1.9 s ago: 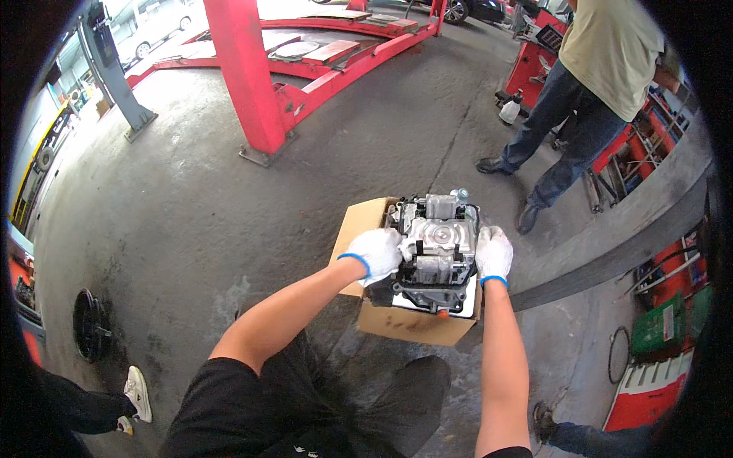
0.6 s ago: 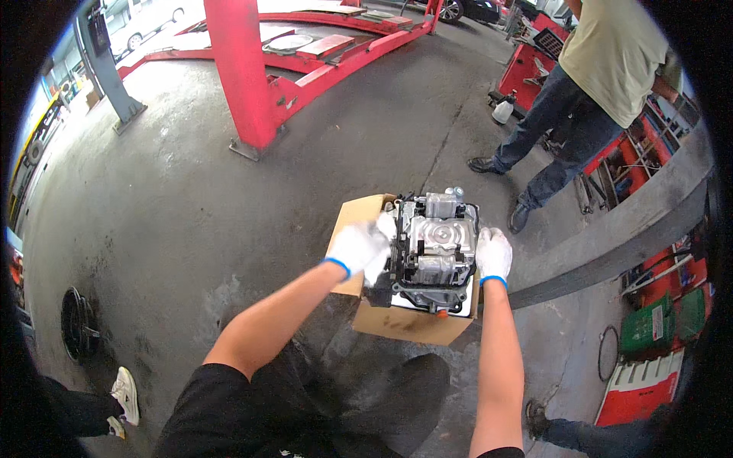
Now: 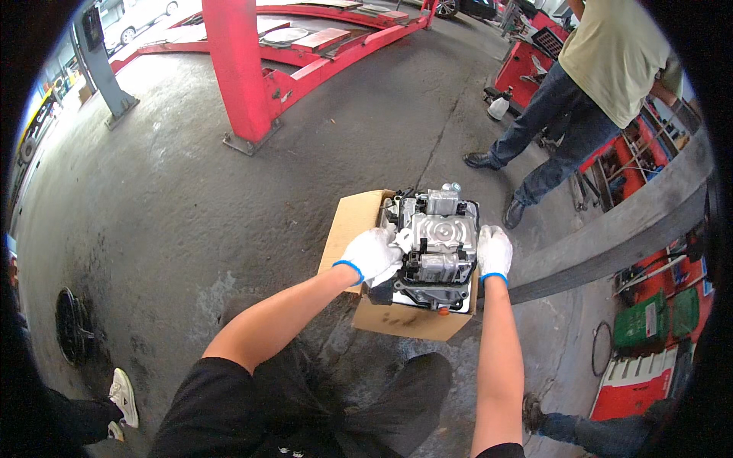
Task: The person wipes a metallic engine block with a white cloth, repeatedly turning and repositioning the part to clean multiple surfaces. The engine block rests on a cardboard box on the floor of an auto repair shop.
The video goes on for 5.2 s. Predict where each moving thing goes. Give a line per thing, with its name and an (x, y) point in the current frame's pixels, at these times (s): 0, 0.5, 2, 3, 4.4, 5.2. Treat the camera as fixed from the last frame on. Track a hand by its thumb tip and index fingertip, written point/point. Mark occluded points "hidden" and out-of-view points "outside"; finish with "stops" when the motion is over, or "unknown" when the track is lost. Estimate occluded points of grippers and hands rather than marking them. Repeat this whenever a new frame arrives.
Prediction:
white wiping cloth: (397, 250) (389, 241) (400, 235) (393, 230) (370, 209) (400, 232)
left hand: (398, 250)/(388, 250) (389, 241)/(387, 236) (397, 246)/(388, 242) (392, 241)/(381, 239) (373, 202)/(372, 200) (402, 242)/(391, 233)

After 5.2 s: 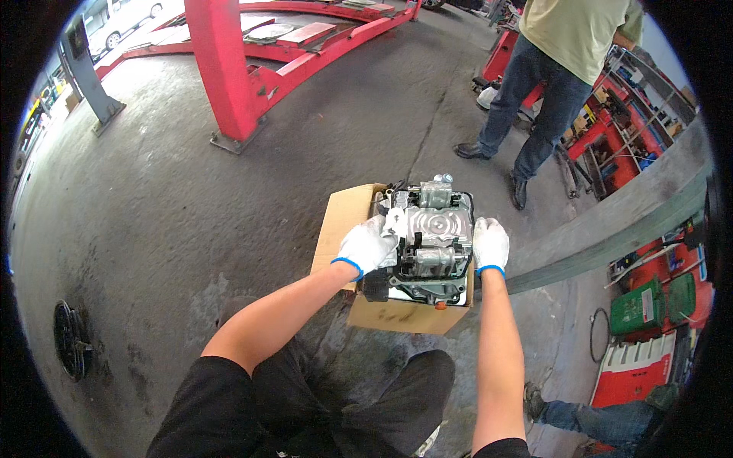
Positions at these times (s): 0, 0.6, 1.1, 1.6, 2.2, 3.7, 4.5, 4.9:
white wiping cloth: (393, 227) (394, 229) (392, 257) (375, 247) (390, 258) (408, 332) (404, 284) (393, 278)
left hand: (395, 237)/(383, 228) (391, 240)/(382, 234) (392, 266)/(383, 264) (380, 255)/(367, 247) (390, 268)/(378, 269) (397, 342)/(405, 307) (368, 291)/(368, 266) (366, 289)/(373, 263)
right hand: (482, 217)/(482, 227) (481, 217)/(482, 227) (483, 218)/(484, 227) (481, 217)/(483, 227) (479, 216)/(481, 224) (394, 335)/(411, 319) (396, 293)/(410, 278) (391, 285)/(402, 279)

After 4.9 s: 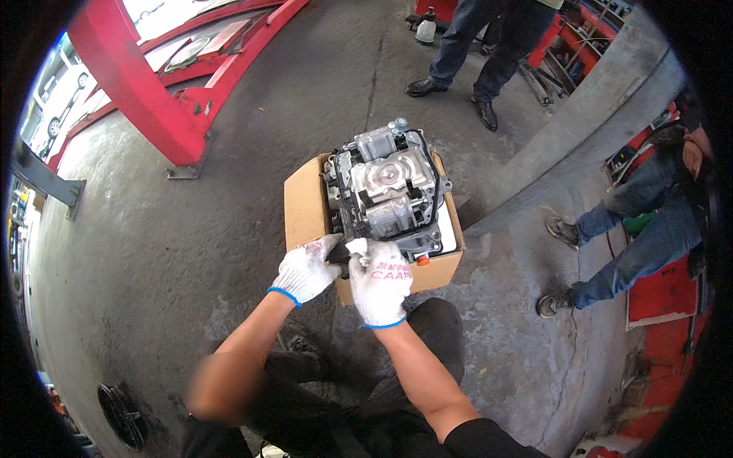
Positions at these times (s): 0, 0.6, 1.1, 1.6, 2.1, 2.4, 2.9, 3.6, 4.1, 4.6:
white wiping cloth: (359, 248) (427, 270) (438, 244) (402, 260) (393, 262) (425, 242) (450, 289) (415, 247) (418, 245) (365, 254)
left hand: (339, 268)/(339, 238) (347, 273)/(333, 236) (357, 278)/(347, 235) (361, 278)/(354, 244) (359, 274)/(352, 247) (363, 275)/(356, 239) (355, 274)/(350, 239) stops
right hand: (359, 256)/(368, 246) (432, 268)/(445, 255) (431, 241)/(447, 231) (398, 259)/(413, 254) (392, 259)/(403, 253) (422, 247)/(433, 243) (459, 281)/(473, 279) (420, 246)/(435, 239) (418, 251)/(430, 234) (368, 266)/(375, 249)

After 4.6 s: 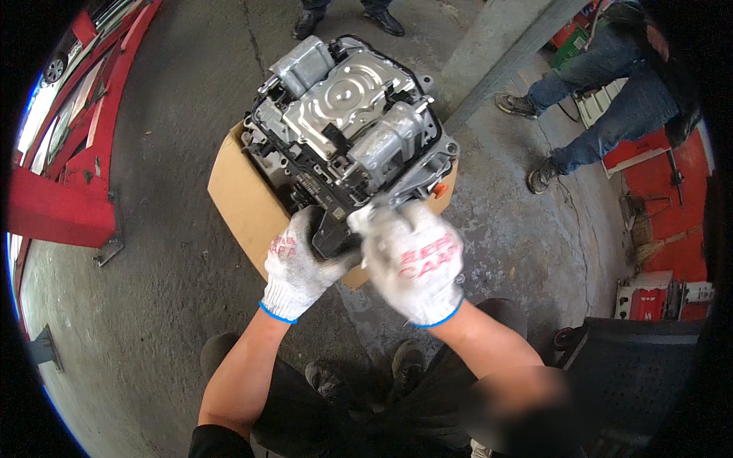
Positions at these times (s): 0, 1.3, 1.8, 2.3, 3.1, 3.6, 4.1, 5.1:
white wiping cloth: (364, 221) (388, 192) (409, 190) (423, 157) (412, 264) (285, 272) (237, 168) (236, 109)
left hand: (352, 253)/(318, 212) (348, 251)/(309, 210) (341, 252)/(305, 216) (321, 255)/(274, 222) (318, 272)/(312, 248) (282, 250)/(319, 266) (235, 164)/(250, 167) (232, 102)/(243, 95)
right hand: (375, 234)/(377, 207) (385, 200)/(397, 182) (403, 202)/(412, 178) (421, 167)/(425, 151) (428, 243)/(439, 236) (288, 258)/(311, 248) (241, 221)/(267, 203) (479, 251)/(469, 235)

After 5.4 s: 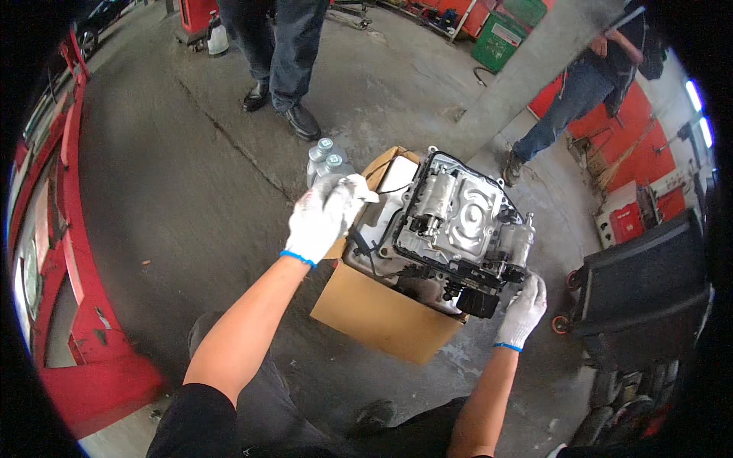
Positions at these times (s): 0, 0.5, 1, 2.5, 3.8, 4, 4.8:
white wiping cloth: (355, 197) (392, 215) (404, 222) (423, 184) (410, 147) (396, 135) (346, 95)
left hand: (343, 189)/(341, 181) (383, 209)/(386, 200) (405, 222)/(406, 207) (418, 191)/(421, 166) (410, 164)/(407, 143) (397, 155)/(395, 135) (357, 103)/(350, 86)
right hand: (532, 277)/(525, 273) (521, 290)/(524, 281) (517, 287)/(517, 279) (529, 288)/(530, 278) (518, 289)/(514, 283) stops

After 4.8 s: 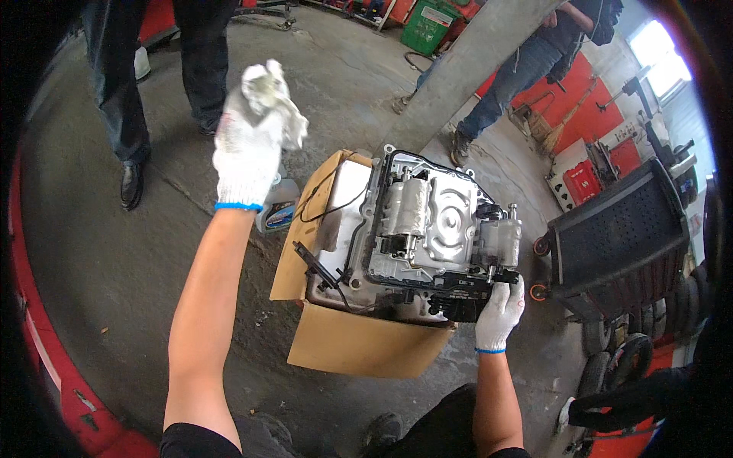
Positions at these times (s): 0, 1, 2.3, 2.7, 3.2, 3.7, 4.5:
white wiping cloth: (273, 98) (304, 121) (343, 138) (393, 134) (381, 194) (378, 128) (382, 218)
left hand: (288, 107)/(278, 87) (320, 131)/(320, 116) (344, 162)/(333, 143) (390, 159)/(373, 135) (371, 216)/(353, 187) (377, 149)/(361, 128) (372, 245)/(349, 209)

